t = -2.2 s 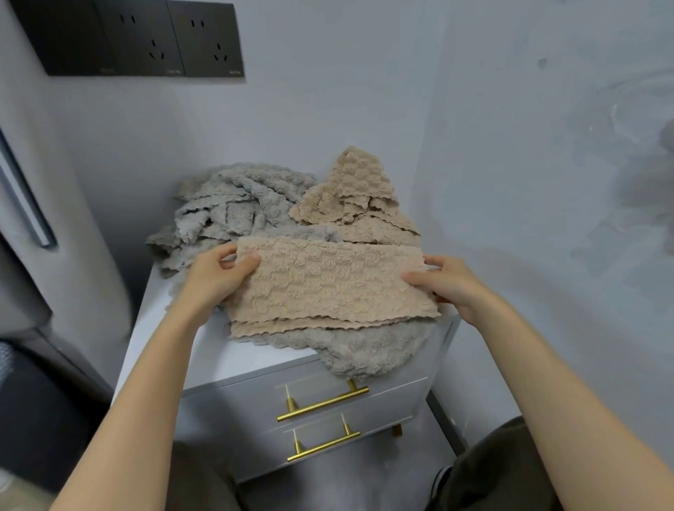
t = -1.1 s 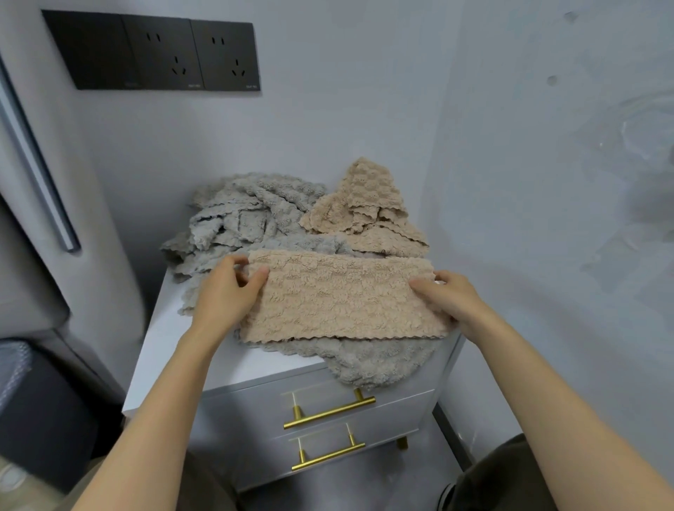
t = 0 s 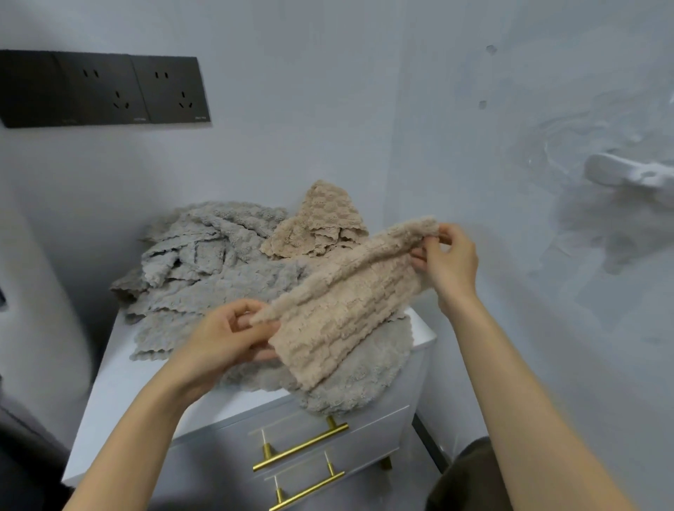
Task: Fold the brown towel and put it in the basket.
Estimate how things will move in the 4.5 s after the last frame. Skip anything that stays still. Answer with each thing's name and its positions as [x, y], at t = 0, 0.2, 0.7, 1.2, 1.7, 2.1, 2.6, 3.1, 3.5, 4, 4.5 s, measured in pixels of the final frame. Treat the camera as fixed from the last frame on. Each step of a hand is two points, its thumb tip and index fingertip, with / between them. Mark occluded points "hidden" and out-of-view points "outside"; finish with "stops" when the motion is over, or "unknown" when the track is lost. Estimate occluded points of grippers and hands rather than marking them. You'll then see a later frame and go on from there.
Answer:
brown textured towel: [345, 298] [349, 287] [314, 280] [307, 285] [306, 280] [309, 279] [311, 283] [315, 281] [315, 288] stops
left hand: [279, 326]/[278, 318] [306, 354]/[311, 341] [302, 340]/[302, 336] [285, 325]/[265, 311] [285, 318]/[270, 308] [278, 314]/[267, 303] [276, 318]/[269, 300] [282, 318]/[275, 299] [310, 356]/[301, 307] [299, 367]/[313, 323] [290, 344]/[297, 335]
right hand: [432, 235]/[423, 229] [420, 208]/[414, 198] [322, 223]/[324, 190] [335, 301]/[321, 292] [324, 341]/[325, 306] [368, 308]/[367, 306] [331, 316]/[334, 323] [340, 312]/[357, 301] [357, 328]/[342, 312] [351, 346]/[349, 345] [354, 333]/[346, 330]

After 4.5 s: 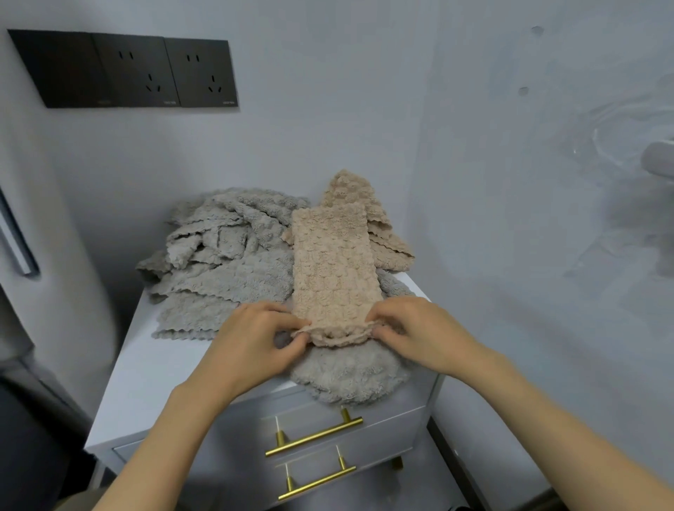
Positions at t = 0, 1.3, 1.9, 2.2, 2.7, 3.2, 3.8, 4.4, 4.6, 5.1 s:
brown textured towel: [336, 277] [335, 278] [340, 287] [338, 287] [336, 286] [339, 285] [342, 299] [340, 297] [340, 297] [345, 305]
left hand: [308, 333]/[314, 324] [303, 334]/[322, 315] [307, 315]/[300, 316] [308, 316]/[310, 313] [324, 334]/[332, 314] [303, 319]/[319, 300] [306, 318]/[294, 315] [318, 350]/[332, 325] [310, 342]/[332, 312] [307, 323]/[318, 315]
right hand: [373, 326]/[365, 322] [376, 326]/[350, 312] [382, 312]/[383, 313] [380, 312]/[382, 309] [367, 334]/[352, 318] [380, 311]/[369, 305] [380, 316]/[386, 315] [369, 347]/[348, 321] [372, 344]/[355, 318] [388, 312]/[374, 304]

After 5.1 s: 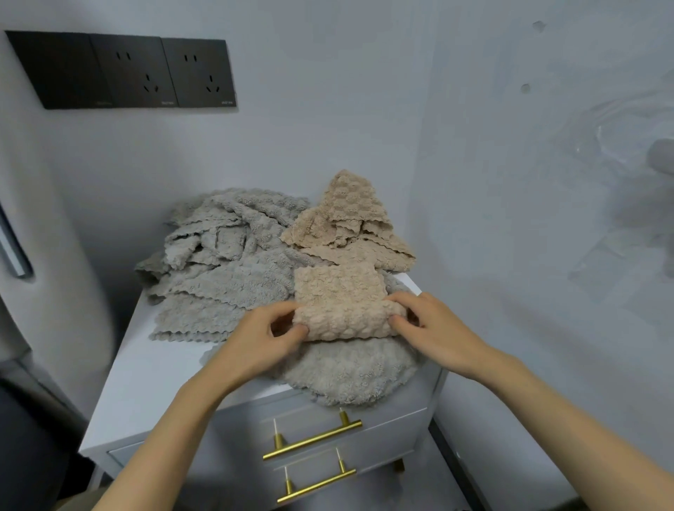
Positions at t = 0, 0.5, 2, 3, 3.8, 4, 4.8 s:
brown textured towel: [344, 307] [344, 310] [344, 325] [427, 370] hidden hidden outside
left hand: [306, 326]/[317, 317] [310, 317]/[293, 317] [320, 313]/[297, 334] [391, 301]/[375, 296] outside outside outside
right hand: [388, 314]/[374, 306] [384, 312]/[389, 291] [357, 319]/[365, 332] [420, 356]/[420, 343] outside outside outside

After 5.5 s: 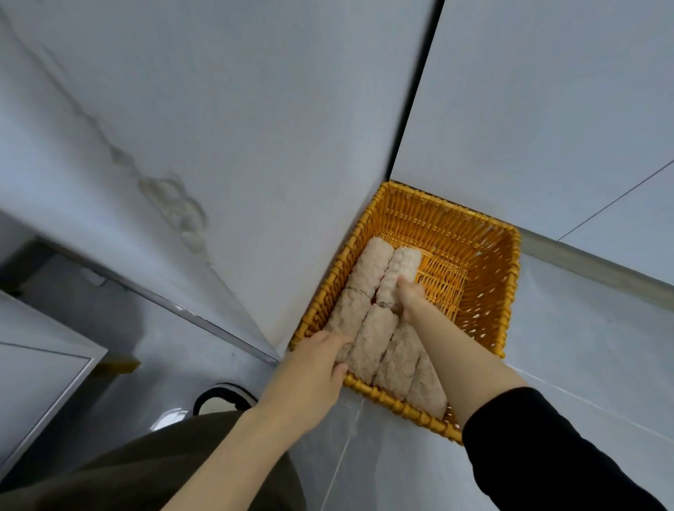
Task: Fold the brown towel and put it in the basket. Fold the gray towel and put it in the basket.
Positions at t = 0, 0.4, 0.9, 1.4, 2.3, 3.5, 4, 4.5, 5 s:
left hand: [350, 353]/[359, 320] [354, 350]/[365, 320] [355, 345]/[365, 317] [352, 332]/[363, 303] unknown
right hand: [399, 277]/[404, 288] [402, 286]/[419, 270] [393, 291]/[402, 266] [394, 285]/[397, 261] unknown

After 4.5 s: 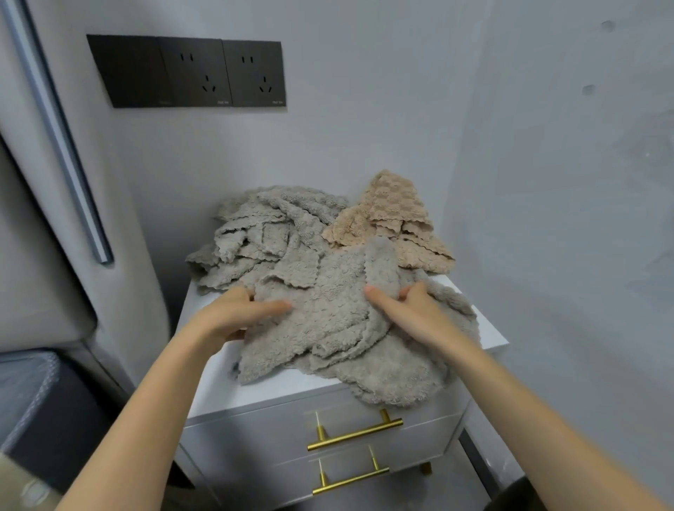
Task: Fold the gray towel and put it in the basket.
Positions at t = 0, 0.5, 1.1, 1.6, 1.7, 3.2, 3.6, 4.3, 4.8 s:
gray textured towel: [321, 311] [331, 296] [346, 296] [348, 282] [347, 266] [365, 303] [363, 312] [372, 310] [380, 289]
left hand: [298, 305]/[268, 312] [269, 262]/[271, 272] [257, 246]/[253, 266] [268, 248]/[269, 232] [264, 237]/[265, 222] [279, 272]/[275, 267] [284, 294]/[271, 283] [325, 281]/[317, 265] [351, 284]/[322, 287]
right hand: [361, 286]/[391, 296] [428, 265]/[424, 276] [443, 269]/[455, 246] [437, 264]/[434, 262] [446, 248]/[448, 254] [458, 270]/[467, 270] [453, 292]/[456, 292] [431, 285]/[449, 297] [471, 238]/[467, 236]

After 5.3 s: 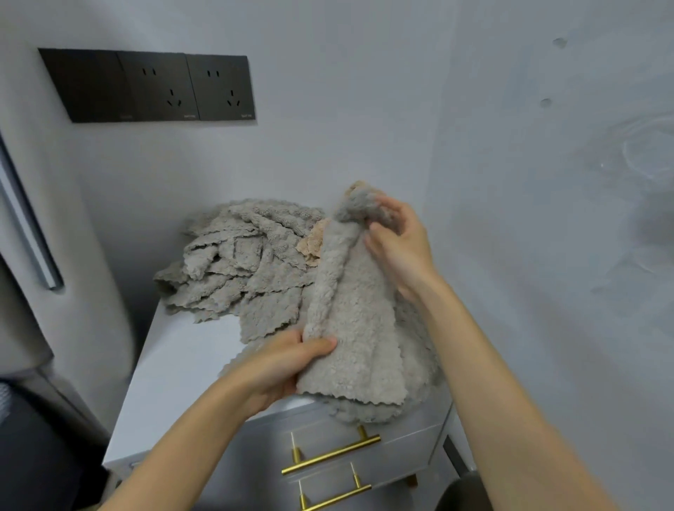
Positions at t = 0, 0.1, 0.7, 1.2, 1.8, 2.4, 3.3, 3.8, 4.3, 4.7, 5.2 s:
gray textured towel: [353, 306] [347, 316] [342, 317] [341, 314] [344, 320] [346, 308] [345, 306] [346, 297] [345, 295] [345, 295] [349, 303]
left hand: [343, 340]/[344, 333] [335, 344]/[336, 338] [328, 353]/[325, 344] [325, 355]/[337, 337] [315, 413]/[330, 350] [310, 348]/[297, 376] [312, 364]/[334, 344] [311, 328]/[309, 345] [318, 334]/[334, 324] [314, 342]/[335, 315] [308, 316]/[321, 308]
right hand: [374, 231]/[375, 200] [359, 261]/[353, 217] [356, 356]/[347, 338] [378, 382]/[375, 378] [393, 404]/[383, 389] [388, 343]/[391, 347] [385, 377]/[372, 356] [389, 323]/[394, 338] [383, 339]/[365, 325] [371, 339]/[350, 310] [390, 316]/[382, 311]

